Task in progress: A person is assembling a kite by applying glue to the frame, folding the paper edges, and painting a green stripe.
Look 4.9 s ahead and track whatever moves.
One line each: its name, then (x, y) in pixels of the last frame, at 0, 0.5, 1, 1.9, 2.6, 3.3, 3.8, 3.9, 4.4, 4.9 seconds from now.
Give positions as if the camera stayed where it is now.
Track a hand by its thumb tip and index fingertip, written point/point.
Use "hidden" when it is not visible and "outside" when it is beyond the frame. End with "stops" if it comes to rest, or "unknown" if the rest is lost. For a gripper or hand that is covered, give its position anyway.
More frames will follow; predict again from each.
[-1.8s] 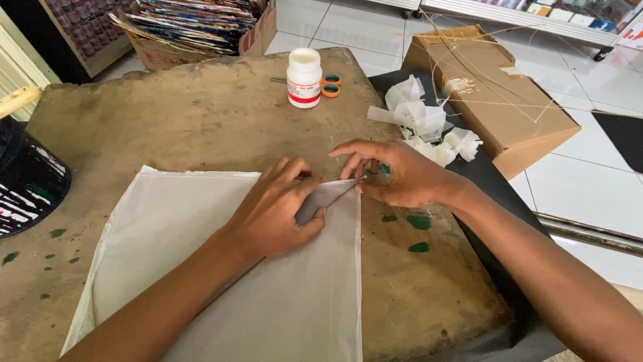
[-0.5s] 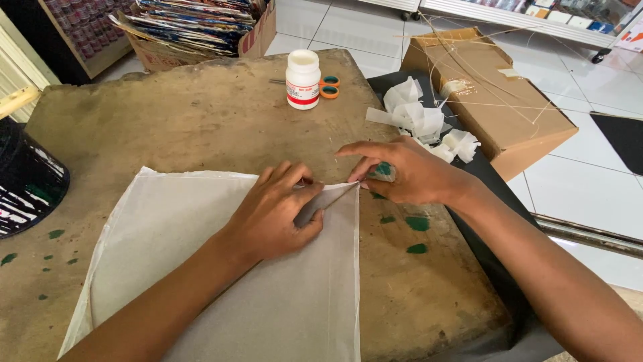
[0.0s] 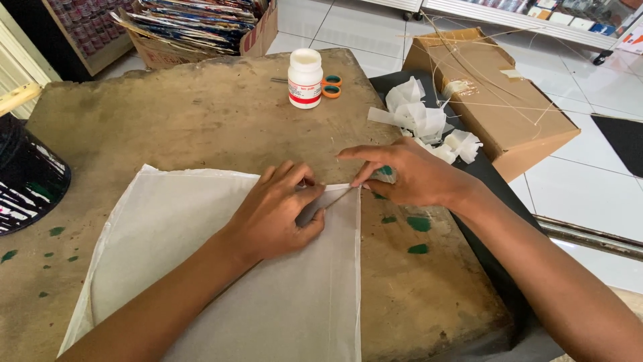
white paper kite: (226, 277) (227, 277) (225, 281) (227, 287) (227, 285) (226, 285) (225, 286) (225, 285) (226, 288) (226, 292)
left hand: (321, 211)/(320, 198) (321, 211)/(316, 204) (301, 207)/(311, 182) (236, 199)/(241, 181) (225, 189)/(229, 188) (218, 192)/(223, 186) (214, 198)/(221, 193) (214, 196)/(219, 193) (214, 197)/(218, 194) (210, 195)/(216, 185)
right hand: (371, 181)/(335, 158) (376, 187)/(333, 158) (350, 189)/(331, 146) (287, 204)/(271, 149) (296, 191)/(278, 159) (297, 191)/(271, 169) (305, 196)/(269, 174) (308, 198)/(268, 174) (304, 202)/(253, 177) (263, 213)/(238, 178)

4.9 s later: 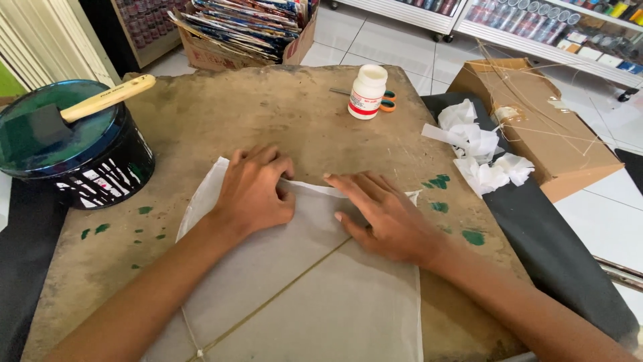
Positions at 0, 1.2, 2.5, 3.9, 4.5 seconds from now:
white paper kite: (295, 282) (316, 280) stops
left hand: (279, 191)/(285, 182) (289, 183)/(287, 179) (286, 187)/(287, 185) (283, 194)/(275, 201) (269, 188)/(275, 183)
right hand: (339, 212)/(321, 177) (325, 189)/(314, 147) (332, 197)/(314, 169) (340, 215)/(300, 173) (340, 201)/(311, 172)

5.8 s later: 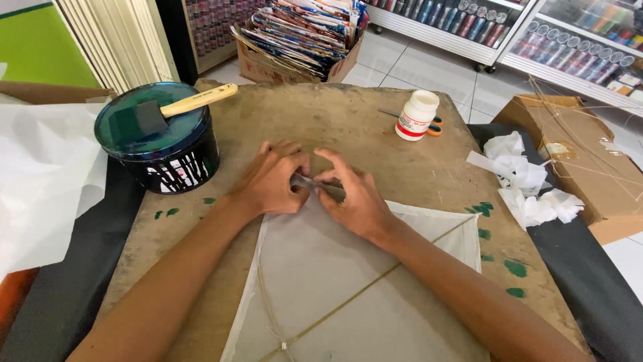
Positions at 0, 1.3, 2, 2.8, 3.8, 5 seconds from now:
left hand: (299, 187)/(302, 180) (303, 194)/(294, 196) (308, 197)/(294, 201) (312, 193)/(302, 200) (331, 204)/(318, 191) (331, 202)/(318, 195)
right hand: (321, 193)/(315, 156) (337, 191)/(321, 149) (360, 213)/(338, 166) (389, 217)/(366, 175) (424, 190)/(415, 155) (409, 202)/(401, 165)

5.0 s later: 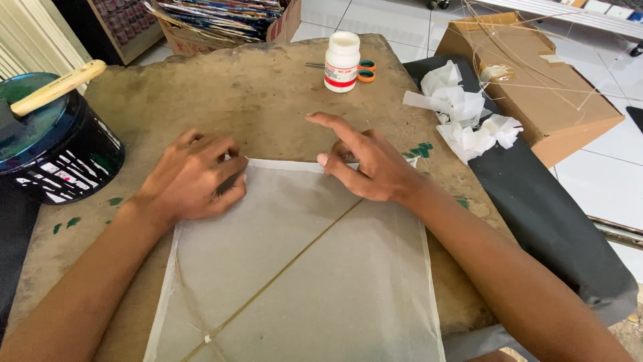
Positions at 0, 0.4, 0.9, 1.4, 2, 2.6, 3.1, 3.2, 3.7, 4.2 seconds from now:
left hand: (251, 175)/(238, 171) (251, 173)/(238, 170) (252, 176)/(241, 172) (259, 189)/(271, 180) (284, 226)/(295, 182) (283, 228)/(293, 182) (292, 243)/(295, 187) (295, 255)/(292, 190) (303, 263)/(292, 190) (303, 267)/(292, 193)
right hand: (324, 158)/(309, 119) (325, 157)/(307, 123) (324, 157)/(307, 122) (320, 161)/(308, 120) (322, 163)/(307, 125) (325, 176)/(307, 122) (323, 185)/(303, 130) (322, 184)/(303, 129) (317, 179)/(298, 132) (313, 179)/(295, 138)

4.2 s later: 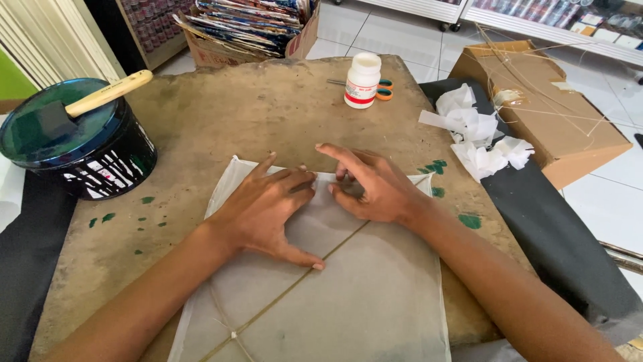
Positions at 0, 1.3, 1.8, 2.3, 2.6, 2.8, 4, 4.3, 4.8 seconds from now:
white paper kite: (318, 263) (322, 258) (320, 258) (321, 260) (323, 246) (326, 238) outside (250, 135) (324, 233)
left hand: (322, 270)/(312, 200) (320, 271)/(310, 191) (319, 272)/(316, 186) (250, 163)/(267, 139) (228, 130)/(224, 113) (237, 113)/(229, 98) unknown
right hand: (334, 188)/(320, 148) (361, 191)/(338, 153) (350, 181)/(331, 156) (359, 169)/(341, 141) (362, 157)/(344, 129) (361, 150)/(343, 117) unknown

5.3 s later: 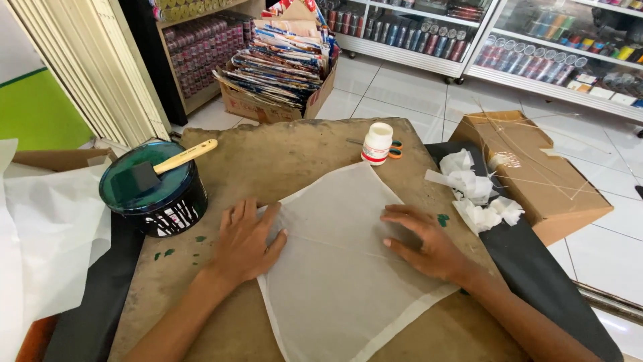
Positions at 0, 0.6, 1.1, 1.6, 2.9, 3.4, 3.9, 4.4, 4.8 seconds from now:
white paper kite: (347, 256) (336, 253) (326, 242) (320, 242) (318, 245) (320, 246) (323, 243) (326, 249) (322, 246)
left hand: (284, 230)/(277, 209) (257, 214)/(251, 216) (237, 203)/(232, 208) (239, 205)/(236, 207) (235, 207)/(231, 208) (282, 260)/(277, 213) (266, 298)/(272, 210) (259, 298)/(267, 214) (257, 295)/(262, 216)
right hand: (387, 241)/(380, 218) (358, 229)/(347, 209) (350, 237)/(341, 213) (354, 230)/(351, 199) (357, 234)/(354, 199) (356, 233)/(350, 204) (366, 226)/(360, 196) (258, 162)/(269, 149) (197, 135)/(214, 141)

